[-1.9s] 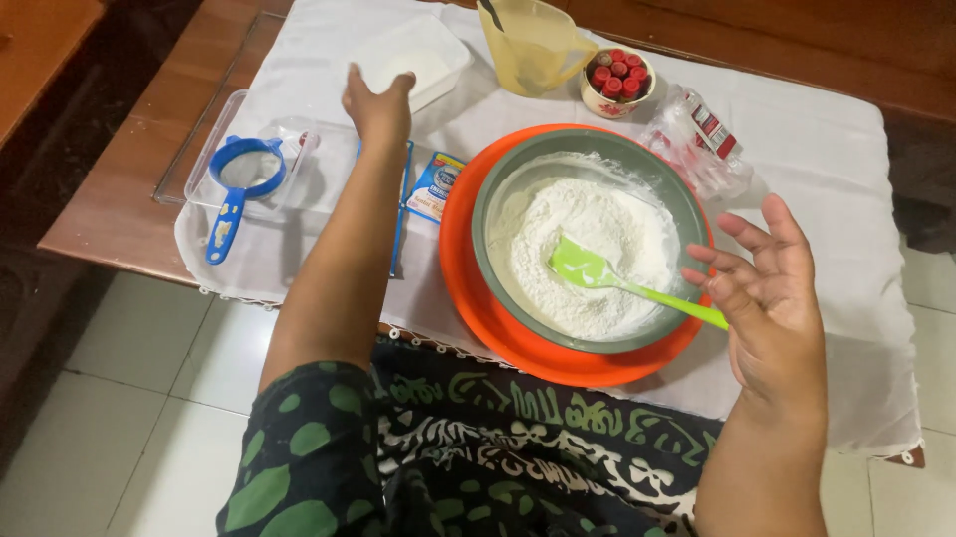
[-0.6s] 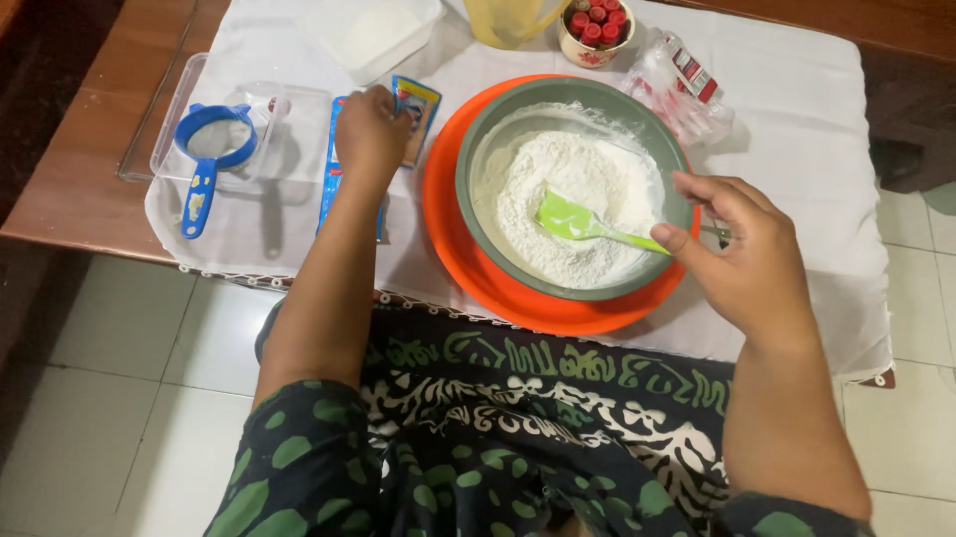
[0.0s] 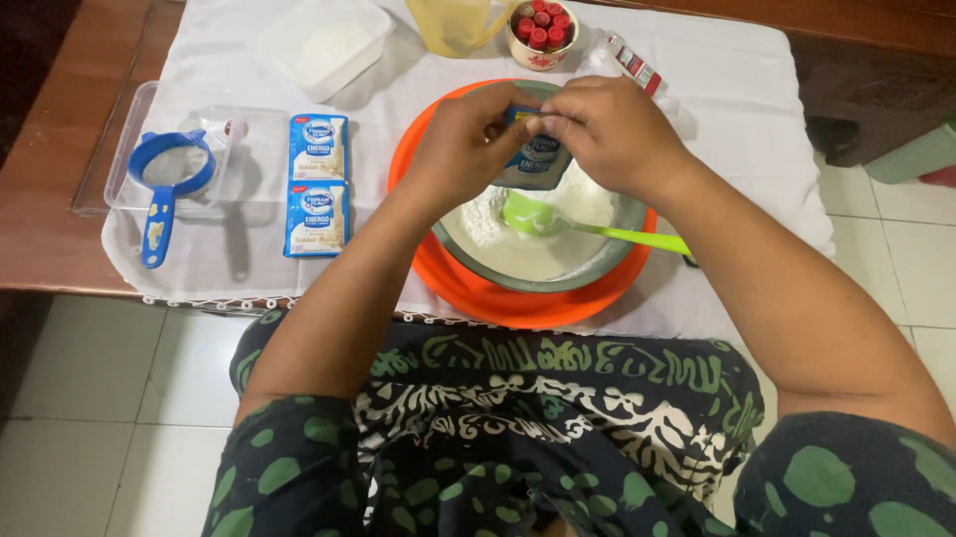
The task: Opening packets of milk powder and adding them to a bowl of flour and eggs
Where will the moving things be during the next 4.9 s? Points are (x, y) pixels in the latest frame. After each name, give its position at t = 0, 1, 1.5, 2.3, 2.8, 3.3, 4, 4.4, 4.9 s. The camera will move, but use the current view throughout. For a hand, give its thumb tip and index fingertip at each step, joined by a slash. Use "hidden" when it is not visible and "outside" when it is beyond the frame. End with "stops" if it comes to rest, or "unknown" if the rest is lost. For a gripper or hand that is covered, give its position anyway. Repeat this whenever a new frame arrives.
blue milk sachet with yellow top band: (533, 149) (517, 123) (507, 134) (509, 141) (544, 148) (561, 159) (566, 169) (567, 178) (526, 154)
scissors with black and green handles: (689, 257) (689, 257) (725, 215) (751, 192) (632, 164) (629, 172) (612, 168) (616, 157) (677, 58)
left hand: (536, 123)/(541, 117) (511, 96)/(513, 93) (501, 106)/(503, 106) (502, 111)/(509, 102) (536, 122)/(541, 124) (557, 131)/(561, 135) (573, 145)/(575, 143) (585, 147)/(581, 149) (529, 120)/(526, 131)
right hand: (538, 121)/(551, 132) (703, 237)/(713, 213) (719, 250)/(712, 226) (753, 218)/(739, 204) (642, 211)/(631, 181) (640, 216)/(632, 185) (623, 215)/(594, 84) (620, 203)/(595, 136) (683, 78)/(652, 42)

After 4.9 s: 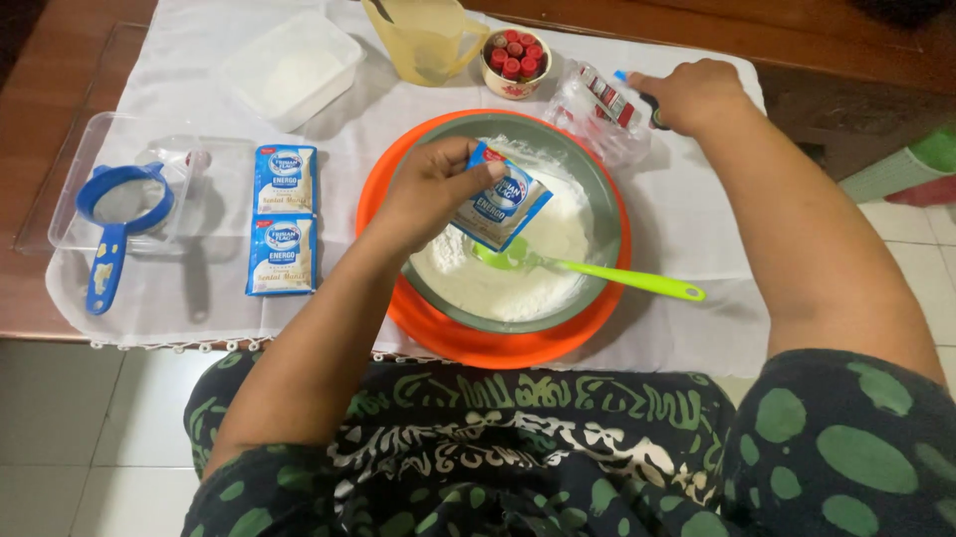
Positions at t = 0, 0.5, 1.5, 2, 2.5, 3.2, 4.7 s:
blue milk sachet with yellow top band: (500, 198) (490, 197) (474, 193) (478, 197) (482, 197) (474, 200) (472, 185)
scissors with black and green handles: (651, 104) (695, 111) (675, 216) stops
green spatula: (583, 268) (583, 268) (583, 268) (583, 268) (583, 268) (583, 268) (587, 192)
clear plastic bag with red wrappers: (600, 112) (600, 112) (595, 110) (619, 118) (629, 132) (642, 125) (646, 160)
left hand: (502, 167)/(499, 177) (490, 165)/(488, 175) (475, 162)/(471, 165) (481, 166)/(477, 166) (480, 164)/(481, 172) (477, 169)/(473, 168) (464, 152)/(468, 157)
right hand: (659, 116)/(628, 79) (720, 122)/(705, 85) (589, 154)/(607, 146) (628, 115)/(607, 129) (704, 119)/(688, 99) (653, 132)/(661, 160) (627, 200)/(629, 209)

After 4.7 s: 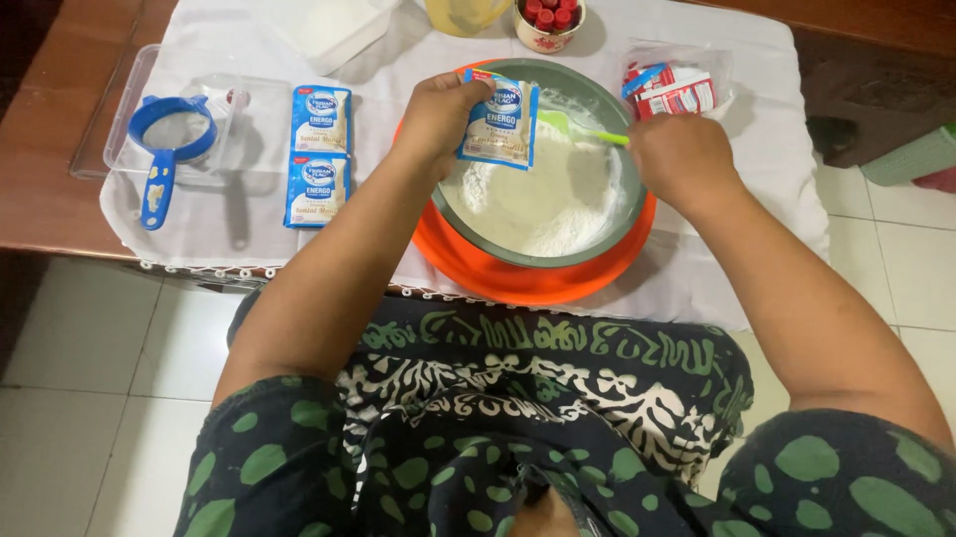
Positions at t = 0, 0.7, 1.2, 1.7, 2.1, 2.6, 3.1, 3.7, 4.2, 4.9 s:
blue milk sachet with yellow top band: (499, 119) (536, 153) (534, 162) (546, 149) (552, 148) (563, 134) (540, 154) (537, 150) (537, 132) (547, 136)
green spatula: (609, 137) (663, 156) stops
left hand: (494, 85)/(496, 90) (505, 80)/(508, 99) (532, 132)/(528, 138) (530, 137)/(541, 138) (533, 140)/(534, 141) (536, 129)/(558, 123) (530, 115)/(543, 128) (538, 107)/(532, 114) (540, 98)/(535, 94) (546, 122)/(558, 99)
right hand: (648, 148)/(650, 158) (563, 148)/(559, 141) (549, 139)/(548, 140) (556, 138)/(561, 129) (554, 147)/(555, 144) (559, 128)/(584, 152) (541, 138)/(546, 137) (536, 132)/(555, 135) (544, 143)/(553, 147) (546, 137)/(553, 139)

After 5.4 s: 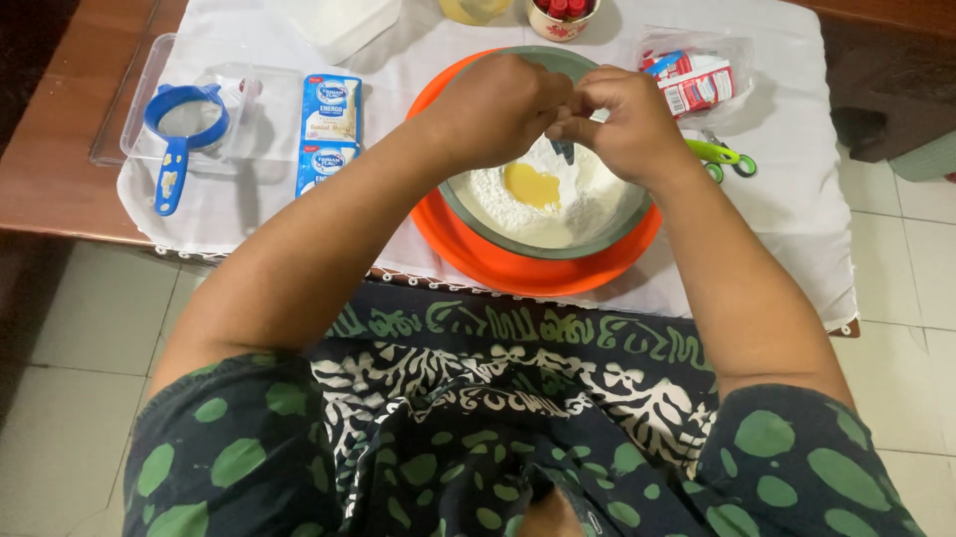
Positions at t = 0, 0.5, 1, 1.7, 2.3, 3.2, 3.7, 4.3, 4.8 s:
blue milk sachet with yellow top band: (562, 137) (550, 148) (540, 137) (565, 108) (574, 102) (557, 136) (561, 120) (586, 92) (588, 102)
left hand: (552, 114)/(552, 117) (536, 121)/(543, 124) (532, 105)/(518, 110) (554, 102)/(529, 109) (557, 112)/(532, 114) (559, 105)/(566, 107) (572, 85)/(570, 86) (553, 117)/(544, 118) (555, 123)/(544, 124)
right hand: (544, 133)/(569, 127) (533, 132)/(565, 139) (531, 149)/(559, 156) (548, 138)/(581, 145) (558, 131)/(585, 141) (550, 132)/(550, 113) (552, 143)/(579, 153) (567, 124)/(581, 128) (572, 132)/(583, 136)

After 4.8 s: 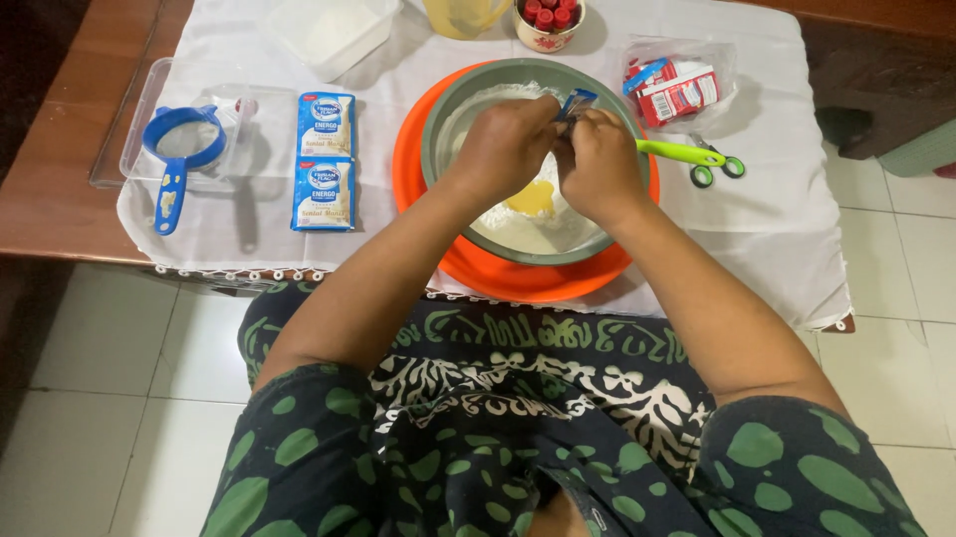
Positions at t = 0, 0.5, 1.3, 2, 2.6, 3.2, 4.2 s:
blue milk sachet with yellow top band: (574, 109) (576, 125) (695, 58) (688, 66) stops
scissors with black and green handles: (708, 163) (708, 163) (708, 163) (708, 163) (708, 163) (708, 161) (783, 126)
left hand: (542, 130)/(531, 132) (553, 142)/(552, 142) (493, 157)/(494, 137) (411, 146)/(409, 129) (357, 174)/(309, 142) (355, 186)/(296, 161) (323, 157)/(320, 157)
right hand: (560, 139)/(570, 142) (548, 158)/(565, 144) (736, 64)/(744, 54) (696, 70)/(712, 67) (699, 91)/(700, 80) (731, 160)/(736, 156) (774, 148)/(780, 141)

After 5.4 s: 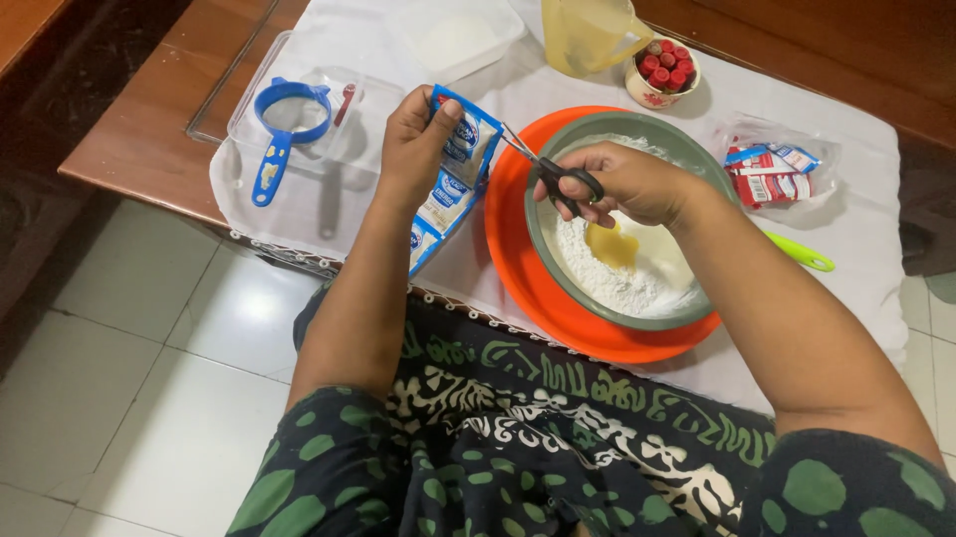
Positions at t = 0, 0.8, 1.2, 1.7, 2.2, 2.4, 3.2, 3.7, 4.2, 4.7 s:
single blue milk sachet: (465, 137) (459, 134) (468, 140) (473, 145) (474, 150) (477, 154) (482, 162) (467, 144) (528, 45) (484, 112)
scissors with black and green handles: (545, 167) (530, 162) (529, 159) (528, 160) (522, 161) (524, 158) (510, 148) (693, 94) (827, 279) (788, 279)
left hand: (456, 102)/(452, 119) (448, 97)/(444, 116) (459, 104)/(456, 120) (468, 111)/(462, 127) (472, 119)/(464, 132) (476, 124)/(469, 135) (489, 140)/(482, 144) (471, 99)/(460, 111) outside/(497, 5) (472, 176)/(425, 183)
right hand: (558, 185)/(540, 199) (540, 172)/(523, 192) (540, 167)/(522, 186) (537, 178)/(522, 189) (527, 180)/(526, 186) (531, 176)/(519, 180) (504, 175)/(524, 138) (744, 138)/(680, 103) (847, 353)/(819, 265) (806, 351)/(771, 258)

